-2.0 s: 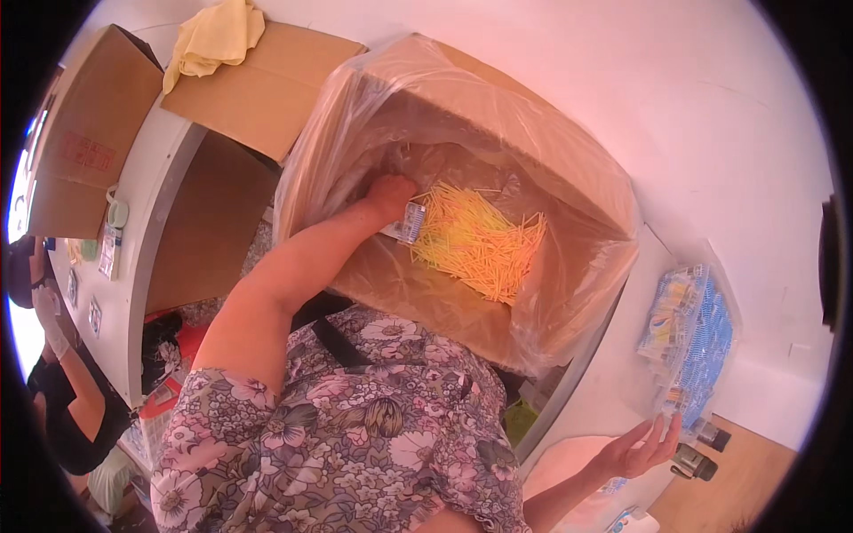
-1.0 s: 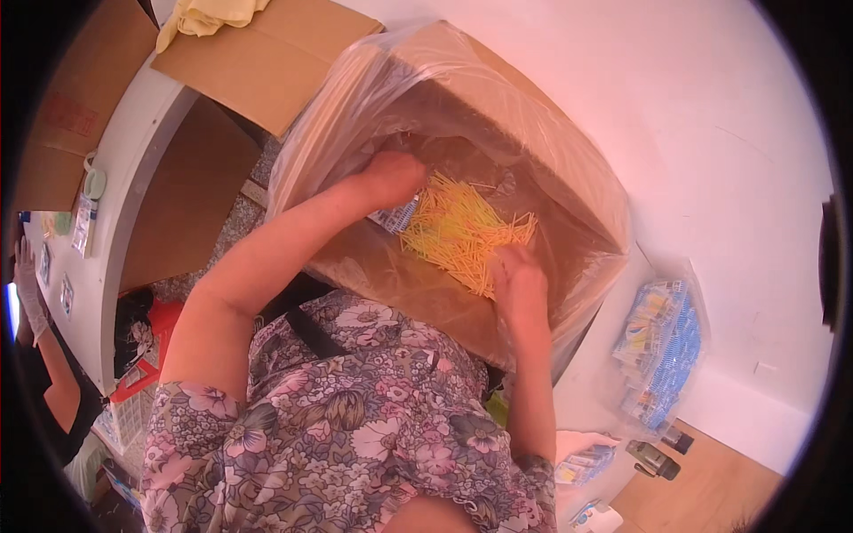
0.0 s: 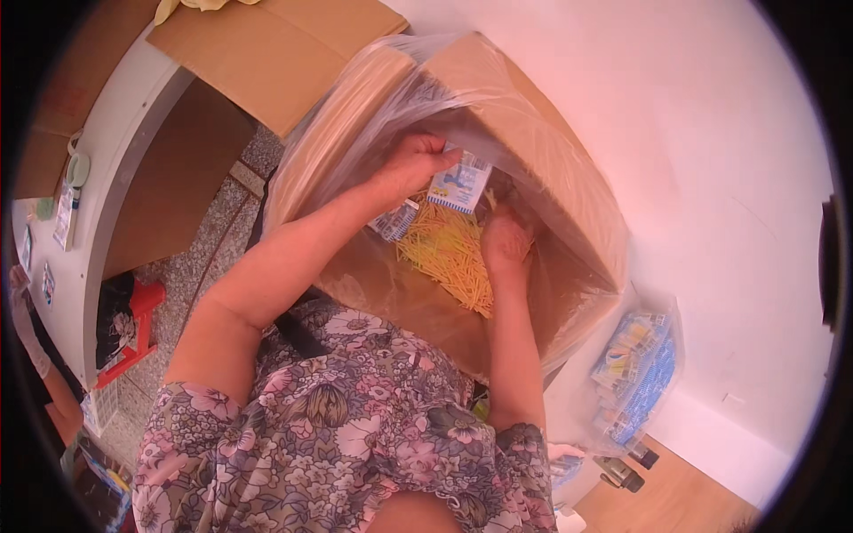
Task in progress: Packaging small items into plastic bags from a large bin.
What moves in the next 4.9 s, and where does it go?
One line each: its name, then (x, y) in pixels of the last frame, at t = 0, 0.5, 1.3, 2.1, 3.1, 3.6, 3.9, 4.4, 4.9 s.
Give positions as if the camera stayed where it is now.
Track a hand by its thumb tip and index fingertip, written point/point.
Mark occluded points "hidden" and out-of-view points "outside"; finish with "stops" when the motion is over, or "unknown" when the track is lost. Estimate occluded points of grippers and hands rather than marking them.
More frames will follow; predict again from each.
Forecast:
small blue-and-white printed plastic bag: (458, 181) (461, 187) (461, 271) (462, 282) (462, 256) (456, 251) (456, 263) stops
bunch of yellow plastic sticks: (494, 204) (523, 226) (486, 225) (493, 234) (484, 302) (503, 297) (513, 294) (497, 259) (500, 260)
left hand: (462, 155)/(467, 161) (463, 167)/(466, 174) (471, 263)/(471, 268) (469, 272)/(471, 277) (472, 242)/(479, 245) (470, 243)/(469, 246) (464, 260)/(464, 256) (468, 257)/(470, 255) (469, 254)/(464, 256)
right hand: (495, 215)/(497, 211) (522, 208)/(518, 208) (496, 213)/(479, 207) (492, 224)/(473, 225) (478, 287)/(483, 292) (510, 271)/(509, 287) (517, 262)/(515, 278) (501, 230)/(509, 247) (510, 228)/(519, 249)

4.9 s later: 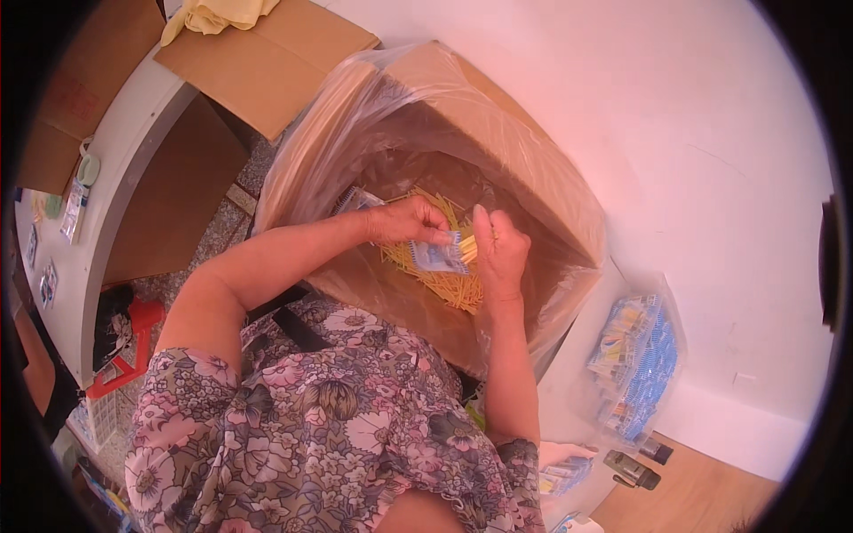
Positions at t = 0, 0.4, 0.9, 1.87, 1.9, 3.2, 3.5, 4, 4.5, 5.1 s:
small blue-and-white printed plastic bag: (439, 255) (445, 295) (454, 275) (471, 269) (471, 269) (564, 478) (561, 467) stops
bunch of yellow plastic sticks: (475, 245) (490, 270) (517, 286) (509, 283) (509, 283) (547, 483) (548, 481) stops
small blue-and-white printed plastic bag: hidden hidden (366, 210) (366, 210) (366, 210) (366, 210) (367, 219) (375, 222) (380, 222) (434, 170)
left hand: (446, 244)/(442, 248) (459, 284)/(454, 285) (460, 260)/(458, 263) (457, 266)/(464, 261) (458, 266)/(464, 262) (359, 209)/(374, 191) (367, 205)/(378, 196) (371, 213)/(379, 203) (389, 199)/(386, 196) (435, 166)/(442, 160)
right hand: (480, 212)/(492, 233) (476, 241)/(481, 256) (518, 261)/(518, 275) (517, 252)/(517, 268) (515, 250)/(516, 267) (560, 485)/(573, 487) (601, 459)/(610, 457) (513, 346)/(513, 337) (464, 310)/(468, 304) (445, 233)/(451, 229)

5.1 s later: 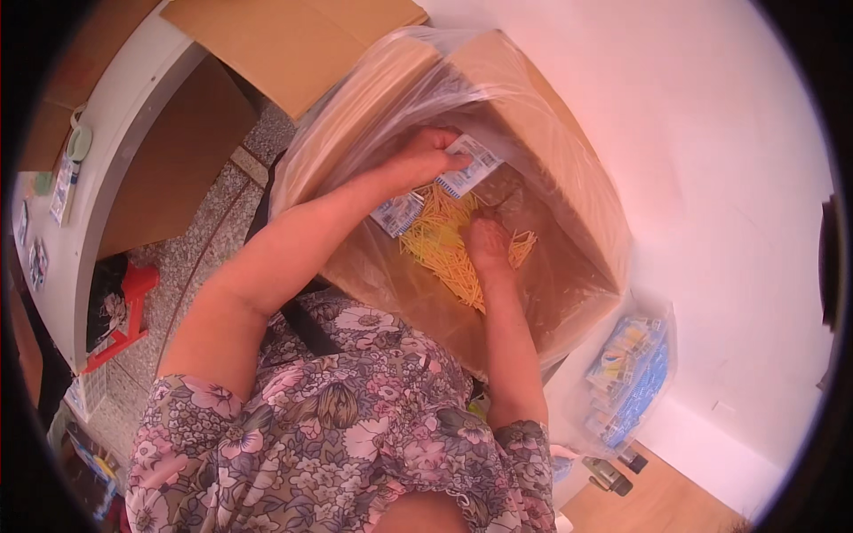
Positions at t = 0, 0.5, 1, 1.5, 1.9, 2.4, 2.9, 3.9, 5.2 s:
small blue-and-white printed plastic bag: (468, 165) (468, 164) (460, 162) (464, 166) (462, 242) (468, 249) (461, 248) (465, 255) (483, 246)
bunch of yellow plastic sticks: hidden hidden (487, 188) (511, 208) (524, 216) (502, 225) (513, 213) (507, 236) (476, 247)
left hand: (471, 162)/(478, 155) (473, 158)/(478, 149) (470, 155)/(476, 147) (473, 160)/(478, 154) (457, 239)/(464, 236) (461, 250)/(471, 246) (454, 248)/(463, 245) (471, 251)/(474, 251) (476, 240)/(478, 242)
right hand: (466, 226)/(472, 223) (465, 194)/(470, 181) (487, 201)/(492, 190) (516, 187)/(510, 186) (529, 196)/(514, 207) (509, 208)/(485, 214) (524, 178)/(518, 188) (489, 214)/(494, 222) (516, 237)/(524, 236)

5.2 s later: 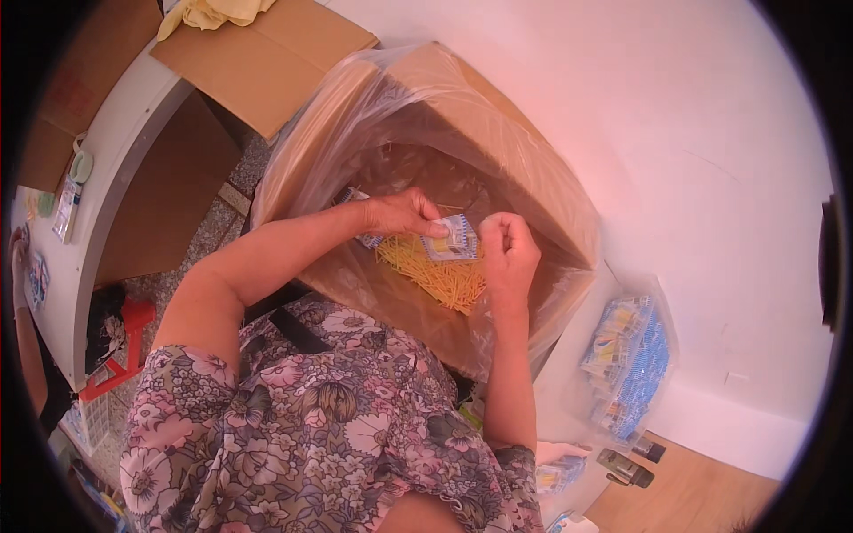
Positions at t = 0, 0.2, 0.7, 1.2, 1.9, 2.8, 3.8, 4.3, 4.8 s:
small blue-and-white printed plastic bag: (449, 239) (460, 250) (571, 477) (559, 472) stops
bunch of yellow plastic sticks: (444, 241) (455, 254) (551, 483) stops
small blue-and-white printed plastic bag: hidden hidden (355, 203) (367, 219) (412, 250) (425, 168) (430, 176) (436, 202) (433, 227)
left hand: (445, 236)/(449, 240) (444, 242)/(443, 243) (347, 204)/(369, 182) (365, 202)/(376, 196) (420, 245)/(419, 245) (427, 162)/(420, 161) (425, 167)/(429, 160) (432, 199)/(434, 201) (429, 226)/(432, 228)
right hand: (479, 225)/(488, 225) (464, 263)/(476, 248) (563, 486)/(571, 480) (595, 456)/(605, 452) (432, 253)/(437, 254) (443, 214)/(443, 208) (484, 197)/(481, 198) (491, 185)/(488, 193) (487, 181)/(484, 193)

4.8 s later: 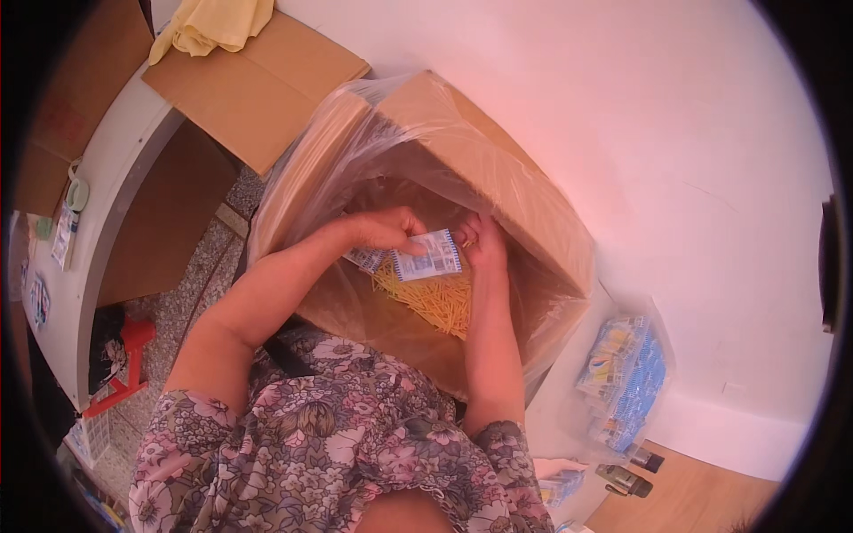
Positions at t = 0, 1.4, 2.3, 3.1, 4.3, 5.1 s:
small blue-and-white printed plastic bag: (426, 256) (443, 259) (441, 282) (444, 260) (495, 345) (553, 489)
bunch of yellow plastic sticks: (475, 235) hidden (471, 260) (484, 304) (485, 348) (537, 497)
left hand: (422, 256)/(425, 257) (440, 264)/(449, 262) (432, 282)/(436, 282) (437, 262)/(440, 258) (396, 240)/(400, 231) (345, 210)/(356, 206)
right hand: (479, 206)/(477, 218) (433, 259)/(470, 214) (456, 250)/(459, 261) (487, 273)/(490, 286) (516, 356)/(525, 347) (563, 499)/(572, 499)

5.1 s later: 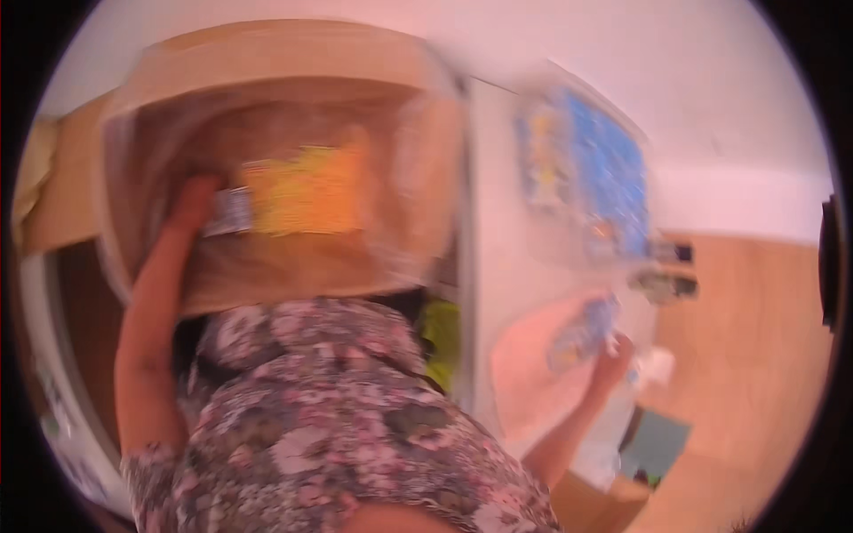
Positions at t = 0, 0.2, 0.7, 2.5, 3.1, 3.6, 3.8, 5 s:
small blue-and-white printed plastic bag: (227, 212) (227, 217) (225, 160) (233, 171) (257, 191) (259, 204) (254, 206) (244, 177)
bunch of yellow plastic sticks: hidden hidden hidden (301, 124) (276, 141) (273, 146) (297, 154) (279, 137)
left hand: (203, 200)/(210, 189) (220, 201)/(224, 194) (238, 158)/(246, 157) (241, 152)/(251, 147) (268, 186)/(277, 184) (274, 187)/(272, 187) (269, 194)/(268, 195) (258, 176)/(265, 169)
right hand: (605, 336)/(615, 331) (620, 306)/(624, 300) (282, 156)/(283, 158) (293, 103)/(289, 104) (264, 140)/(257, 130) (247, 152)/(264, 154) (284, 142)/(298, 142) (259, 115)/(277, 126)

